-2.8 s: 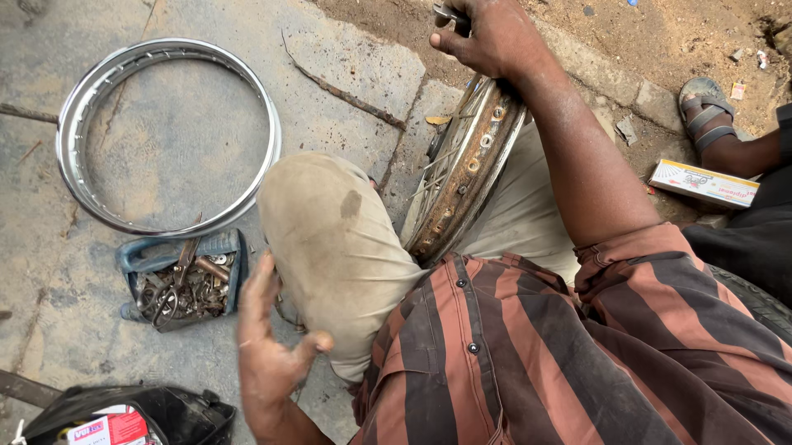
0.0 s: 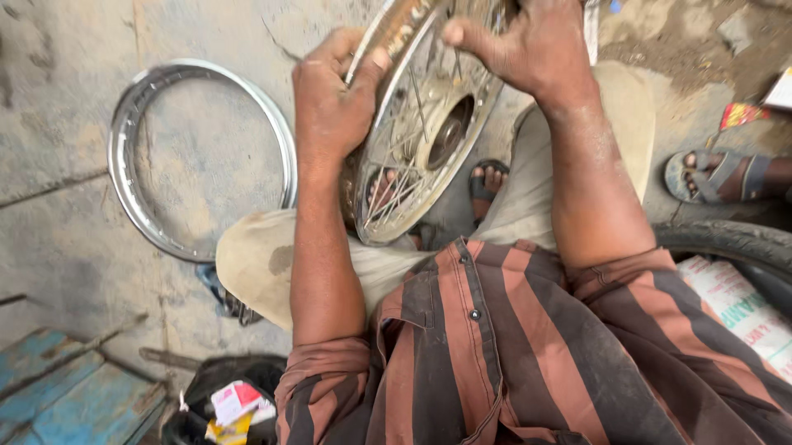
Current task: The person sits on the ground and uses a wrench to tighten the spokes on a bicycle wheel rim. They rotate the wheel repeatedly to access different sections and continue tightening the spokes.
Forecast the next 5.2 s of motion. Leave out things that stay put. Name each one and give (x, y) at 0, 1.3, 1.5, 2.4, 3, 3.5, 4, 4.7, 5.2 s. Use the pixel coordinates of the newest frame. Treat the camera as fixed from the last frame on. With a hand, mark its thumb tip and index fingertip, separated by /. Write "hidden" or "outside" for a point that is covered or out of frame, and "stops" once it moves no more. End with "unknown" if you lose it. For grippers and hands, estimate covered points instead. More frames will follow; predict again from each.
rusty spoked wheel: (421, 117) (443, 173) (426, 179) (401, 148) (407, 157) (430, 151) (424, 167) (428, 168) (426, 177)
spoke wrench with dark grip: hidden (524, 88) (557, 109) (390, 160) (386, 111) (428, 179) (426, 195) (426, 170) (426, 192)
left hand: (379, 62)/(375, 47) (445, 167)/(446, 158) (415, 162)/(419, 151) (326, 124)/(333, 124) (340, 128)/(348, 129) (380, 153)/(376, 102) (396, 163)/(394, 114) stops

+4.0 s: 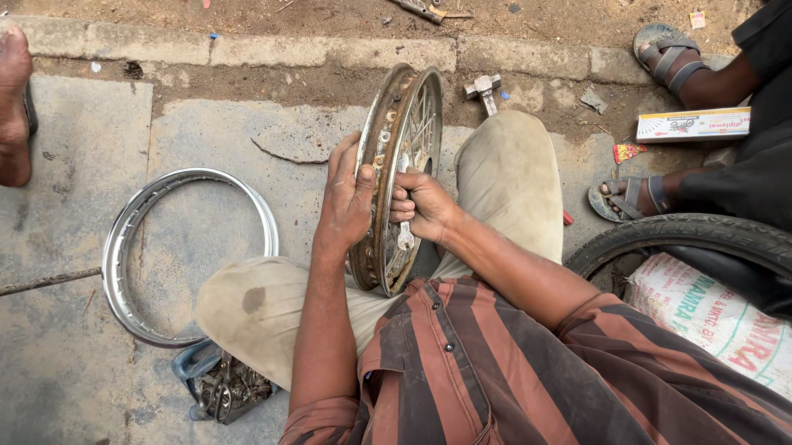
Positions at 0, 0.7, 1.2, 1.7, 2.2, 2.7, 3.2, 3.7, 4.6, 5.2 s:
rusty spoked wheel: (396, 176) (400, 177) (400, 186) (401, 183) (400, 178) (394, 176) (397, 176) (411, 195) (417, 182) (417, 181)
spoke wrench with dark grip: (406, 216) (402, 193) (405, 214) (408, 217) (409, 212) (410, 216) (417, 216) (408, 164) (391, 62) (389, 62)
left hand: (370, 167)/(366, 138) (371, 169)/(369, 140) (372, 167)/(370, 139) (377, 163)/(368, 135) (379, 161)/(371, 136) (371, 170)/(376, 140) (379, 172)/(377, 137) (412, 165)/(420, 146) (422, 159)/(423, 153) (418, 157)/(422, 152)
right hand: (390, 176)/(396, 185) (391, 170)/(386, 178) (392, 167)/(389, 177) (392, 165)/(389, 175) (395, 166)/(395, 178) (398, 169)/(401, 181) (402, 166)/(402, 177) unknown

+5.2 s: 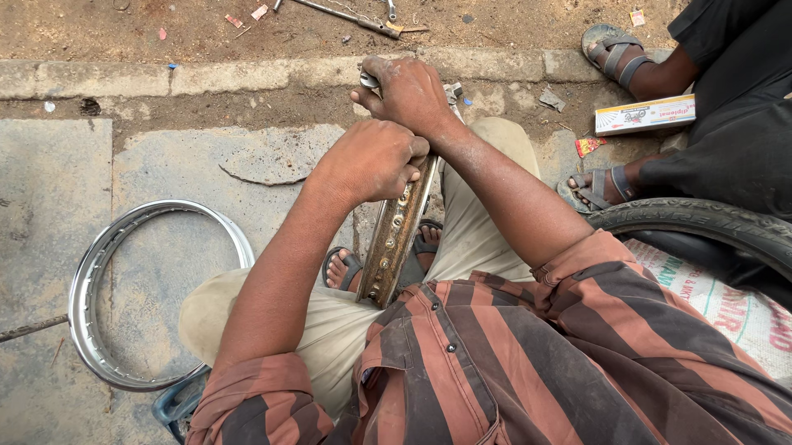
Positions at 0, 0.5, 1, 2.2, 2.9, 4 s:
rusty spoked wheel: (406, 198) (402, 205) (400, 235) (403, 230) (400, 227) (403, 219)
spoke wrench with dark grip: (370, 82) (371, 83) (382, 85) (387, 80) (386, 77) (393, 73)
left hand: (407, 173)/(410, 168) (414, 176)/(413, 165) (410, 181)/(424, 171) (430, 158)/(426, 160) (428, 165)/(424, 158) (437, 155)/(436, 157)
right hand: (353, 97)/(368, 72) (353, 94)/(373, 80) (363, 99)/(386, 90) (370, 100)/(388, 91) (366, 96)/(386, 86) (375, 92)/(394, 86)

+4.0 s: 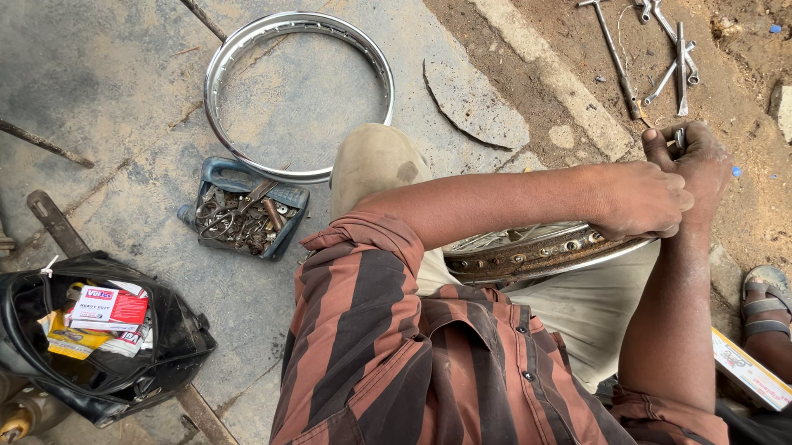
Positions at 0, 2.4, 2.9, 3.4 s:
rusty spoked wheel: (551, 241) (577, 236) (575, 233) (555, 238)
left hand: (647, 226)/(644, 227) (649, 220)/(658, 215) stops

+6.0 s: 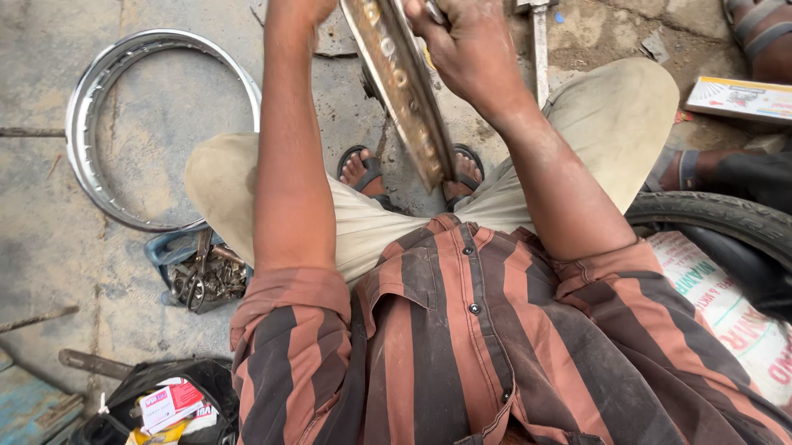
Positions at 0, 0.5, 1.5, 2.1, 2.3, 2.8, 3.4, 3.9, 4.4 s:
rusty spoked wheel: hidden (365, 112) (375, 84) (384, 76) (384, 81) (387, 78) (402, 97) (415, 105) (419, 102)
spoke wrench with dark grip: hidden hidden (361, 116) (379, 98) (370, 108) (369, 115) (429, 140) (434, 145) (431, 170)

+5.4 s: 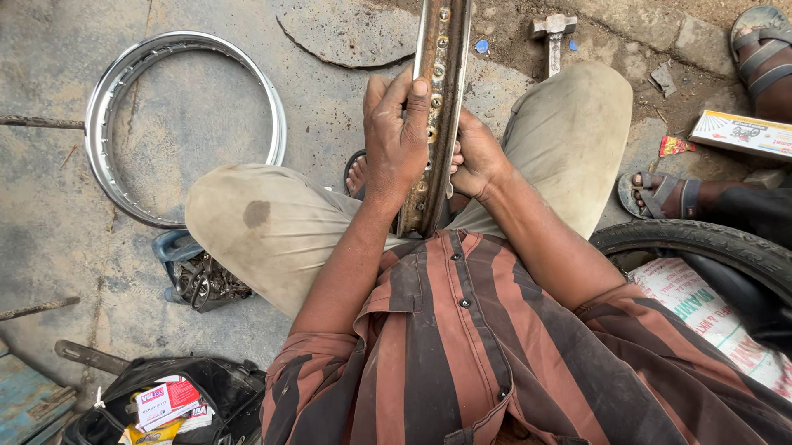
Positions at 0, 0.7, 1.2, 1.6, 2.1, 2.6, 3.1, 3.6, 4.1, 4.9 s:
spoke wrench with dark grip: (453, 161) (468, 123) (470, 113) (469, 105) (470, 106) (474, 96) (473, 98) (476, 96) (470, 95) (466, 92)
left hand: (427, 91)/(426, 75) (428, 94)/(428, 75) (435, 96)/(425, 74) (435, 93)/(426, 74) (455, 106)/(447, 81) (445, 103)/(444, 75) (444, 106)/(442, 79) (442, 106)/(442, 81) (434, 99)/(440, 79) (431, 99)/(432, 84)
right hand: (444, 115)/(441, 130) (439, 116)/(434, 107) (441, 114)/(431, 96) (446, 113)/(439, 100) (447, 109)/(440, 95) (446, 102)/(439, 88) (446, 108)/(442, 89) (447, 103)/(439, 88) (450, 101)/(442, 89) (439, 108)/(438, 99)

